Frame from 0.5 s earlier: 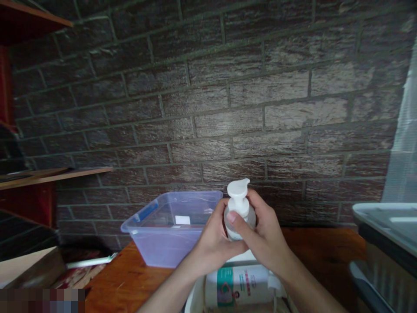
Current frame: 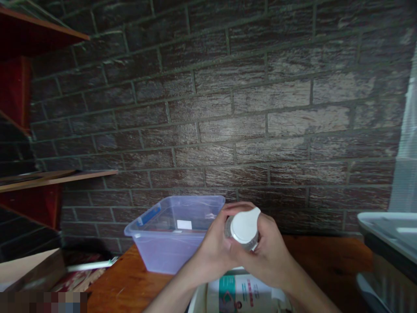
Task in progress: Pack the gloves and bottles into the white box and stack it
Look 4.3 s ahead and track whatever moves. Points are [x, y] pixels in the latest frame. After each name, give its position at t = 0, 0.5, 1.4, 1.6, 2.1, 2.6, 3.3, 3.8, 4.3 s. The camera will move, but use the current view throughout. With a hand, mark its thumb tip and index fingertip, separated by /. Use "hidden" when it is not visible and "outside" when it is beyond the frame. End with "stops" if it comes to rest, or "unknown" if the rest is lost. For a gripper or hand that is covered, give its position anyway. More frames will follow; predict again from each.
small clear pump bottle: [242, 230] [240, 227] [237, 223] [234, 223] [237, 224] [243, 230] [224, 207] [223, 206] [230, 209]
left hand: [258, 258]/[248, 213] [253, 263]/[248, 218] [251, 256]/[247, 215] [252, 246]/[244, 217] [254, 248]/[249, 213] [242, 233]/[247, 212] [216, 200]/[229, 199] [221, 202]/[226, 197] [243, 223]/[233, 201]
right hand: [234, 244]/[227, 218] [231, 232]/[232, 223] [236, 223]/[239, 196] [232, 229]/[236, 198] [236, 219]/[238, 197] [247, 200]/[241, 194] [229, 229]/[234, 190] [234, 228]/[234, 191] [233, 217]/[231, 201]

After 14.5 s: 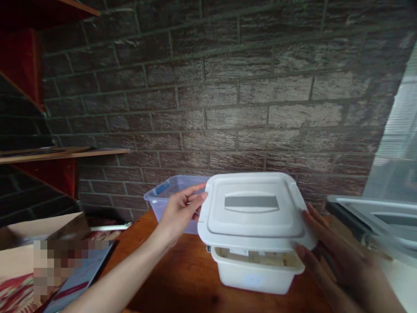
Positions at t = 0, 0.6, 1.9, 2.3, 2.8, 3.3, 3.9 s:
white storage box: [256, 263] [256, 263] [256, 263] [256, 263] [256, 263] [247, 277] [248, 274]
white lid with grey handle: [251, 205] [254, 231] [253, 236] [252, 237] [246, 240] stops
left hand: [207, 194]/[208, 185] [224, 222]/[227, 211] [219, 232]/[220, 219] [218, 234]/[217, 220] [210, 228]/[209, 223] [215, 229]/[218, 229] [216, 227]/[211, 237]
right hand: [306, 252]/[304, 213] [292, 268]/[291, 234] [282, 276]/[288, 241] [283, 278]/[286, 244] [295, 248]/[295, 235] [289, 242]/[283, 236] [286, 238]/[280, 230]

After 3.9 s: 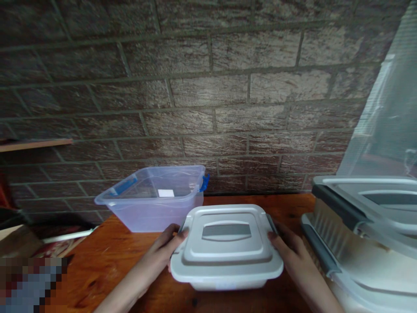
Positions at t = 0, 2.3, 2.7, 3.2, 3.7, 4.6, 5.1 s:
white storage box: [228, 280] [226, 290] [227, 283] [221, 289] [221, 285] [221, 287] [224, 292]
left hand: [189, 229]/[186, 239] [189, 233]/[196, 236] [190, 231]/[196, 227] [187, 229]/[197, 224] [192, 225]/[198, 216] [195, 228]/[197, 216] [175, 240]/[190, 229]
right hand: [270, 229]/[263, 218] [270, 230]/[264, 219] [270, 230]/[264, 218] [274, 229]/[268, 217] [267, 222]/[267, 206] [265, 222]/[265, 207] [284, 236]/[269, 221]

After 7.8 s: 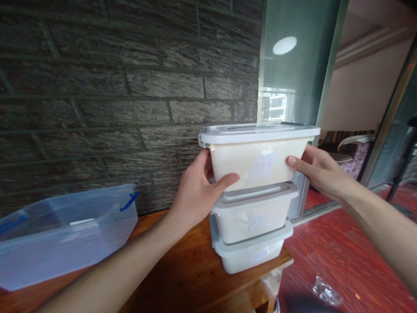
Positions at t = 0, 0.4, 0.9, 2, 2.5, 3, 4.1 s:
white storage box: [258, 162] [255, 168] [255, 171] [255, 175] stops
white lid with grey handle: [259, 131] [256, 138] [256, 142] [256, 145] stops
left hand: [240, 176]/[229, 150] [241, 180]/[227, 155] [241, 183]/[228, 161] [243, 211]/[225, 160] [238, 209]/[220, 159] [237, 207]/[213, 160] [238, 212]/[211, 164]
right hand: [289, 158]/[281, 149] [287, 164]/[278, 156] [286, 168]/[276, 157] [285, 172]/[275, 157] [285, 172]/[276, 157] [279, 185]/[274, 163] [281, 199]/[276, 168]

